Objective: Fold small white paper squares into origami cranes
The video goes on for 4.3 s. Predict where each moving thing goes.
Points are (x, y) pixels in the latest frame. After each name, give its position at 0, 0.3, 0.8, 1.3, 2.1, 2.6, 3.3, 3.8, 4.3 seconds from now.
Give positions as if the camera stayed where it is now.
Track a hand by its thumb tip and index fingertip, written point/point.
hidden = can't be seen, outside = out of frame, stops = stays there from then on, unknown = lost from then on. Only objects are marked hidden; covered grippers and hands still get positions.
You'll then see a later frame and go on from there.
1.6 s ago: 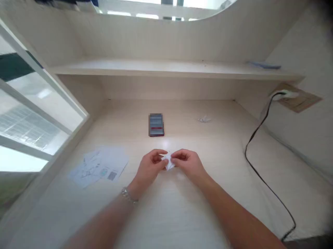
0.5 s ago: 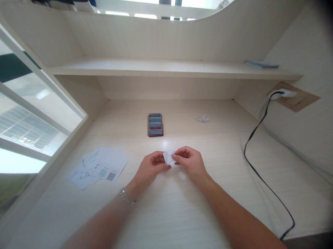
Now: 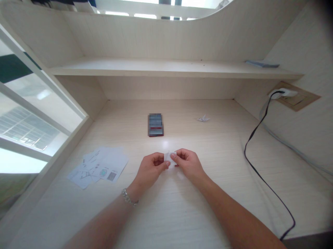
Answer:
left hand: (170, 163)/(170, 162) (168, 161)/(171, 159) (166, 156)/(165, 149) (164, 156)/(164, 148) (167, 157)/(167, 155) (166, 155)/(165, 152) (167, 157)/(166, 152) (163, 154)/(166, 152) (165, 157)/(166, 151)
right hand: (171, 156)/(172, 159) (171, 157)/(171, 158) (174, 152)/(174, 155) (173, 157)/(172, 159) (172, 159)/(169, 156) (171, 158)/(169, 155) (171, 158)/(169, 155) (175, 159)/(168, 155) (176, 153)/(173, 148)

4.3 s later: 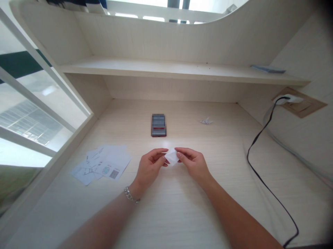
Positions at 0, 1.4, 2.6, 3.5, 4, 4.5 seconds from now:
partly folded white origami paper: (172, 156) (172, 159) (170, 165) (169, 162) (166, 156) (163, 151)
left hand: (167, 157)/(168, 151) (168, 160)/(170, 156) (170, 163)/(172, 160) (170, 160)/(172, 158) (165, 157)/(166, 155) (164, 154)/(164, 147)
right hand: (179, 154)/(175, 149) (176, 155)/(174, 152) (174, 159)/(171, 157) (174, 158)/(172, 160) (168, 163)/(168, 155) (167, 152)/(163, 148)

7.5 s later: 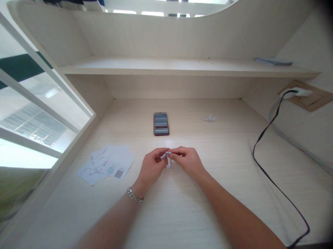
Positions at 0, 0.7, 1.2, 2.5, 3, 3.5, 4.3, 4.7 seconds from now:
partly folded white origami paper: (168, 158) (168, 156) (168, 156) (161, 154) stops
left hand: (171, 158)/(170, 150) (172, 158)/(170, 149) (171, 157)/(170, 150) (167, 153)/(164, 148) stops
right hand: (169, 155)/(168, 153) (170, 154)/(169, 151) (171, 154)/(170, 151) (164, 161)/(167, 158) (164, 160)/(167, 158) (164, 167)/(167, 159) (163, 161)/(167, 159) (163, 160)/(167, 159)

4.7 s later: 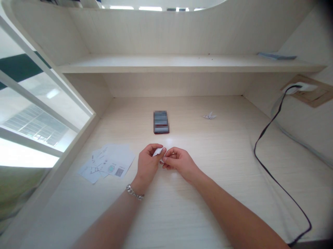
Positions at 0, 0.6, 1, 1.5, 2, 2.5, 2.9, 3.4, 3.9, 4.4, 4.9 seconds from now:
partly folded white origami paper: (159, 153) (160, 154) (164, 154) (166, 155) (167, 156) (167, 158) (169, 159) (167, 155) (167, 156) (169, 151) (171, 151)
left hand: (166, 150)/(162, 147) (166, 150)/(163, 147) (166, 152)/(166, 145) (169, 156)/(169, 147) (170, 154)/(172, 159) (171, 155)/(173, 160) (171, 157)/(173, 164) (170, 156)/(168, 149) (169, 155)/(169, 152) (162, 147)/(167, 148) (167, 151)/(168, 150)
right hand: (162, 159)/(167, 157) (163, 170)/(167, 159) (166, 154)/(170, 155) (170, 153)/(169, 151) (171, 154)/(168, 153) (171, 154)/(167, 151) (172, 149)/(169, 149) (172, 154)/(168, 150) (171, 153)/(169, 152) stops

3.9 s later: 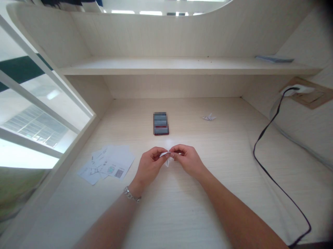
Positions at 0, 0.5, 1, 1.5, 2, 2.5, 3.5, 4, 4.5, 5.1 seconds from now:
left hand: (169, 156)/(169, 153) (162, 148)/(167, 149) (166, 152)/(168, 151) (168, 154)/(170, 153) (168, 153)/(168, 151) (167, 152)/(168, 153) (170, 157)/(170, 159) (173, 159)/(172, 162) (173, 160)/(172, 162) (169, 154)/(169, 155)
right hand: (171, 154)/(169, 153) (172, 150)/(171, 152) (171, 152)/(171, 153) (170, 153)/(171, 155) (171, 151)/(167, 151) (169, 152)/(165, 153) (169, 153)/(168, 153) (170, 152)/(169, 154) (174, 147)/(170, 149) (169, 152)/(168, 154)

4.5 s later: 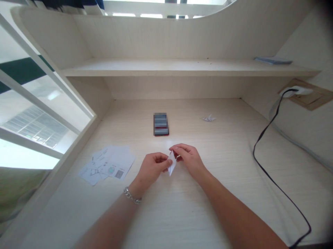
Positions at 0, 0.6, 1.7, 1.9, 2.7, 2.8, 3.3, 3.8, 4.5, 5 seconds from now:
partly folded white origami paper: (172, 161) (168, 156) (169, 154) (170, 152) (171, 150) (171, 150) (171, 150) (173, 149) (173, 150) (169, 153)
left hand: (173, 161)/(172, 163) (169, 155)/(169, 156) (170, 157)/(168, 151) (170, 157)/(168, 149) (172, 157)/(167, 149) (171, 157)/(168, 149) (172, 158)/(166, 148) (173, 160)/(171, 155) (173, 160)/(173, 161) (167, 155)/(166, 150)
right hand: (174, 147)/(170, 150) (169, 153)/(168, 155) (170, 154)/(170, 153) (171, 152)/(171, 151) (173, 149)/(173, 149) (173, 148)/(174, 148) (173, 148)/(174, 149) (175, 146)/(175, 148) (174, 148)/(174, 149) (170, 153)/(170, 152)

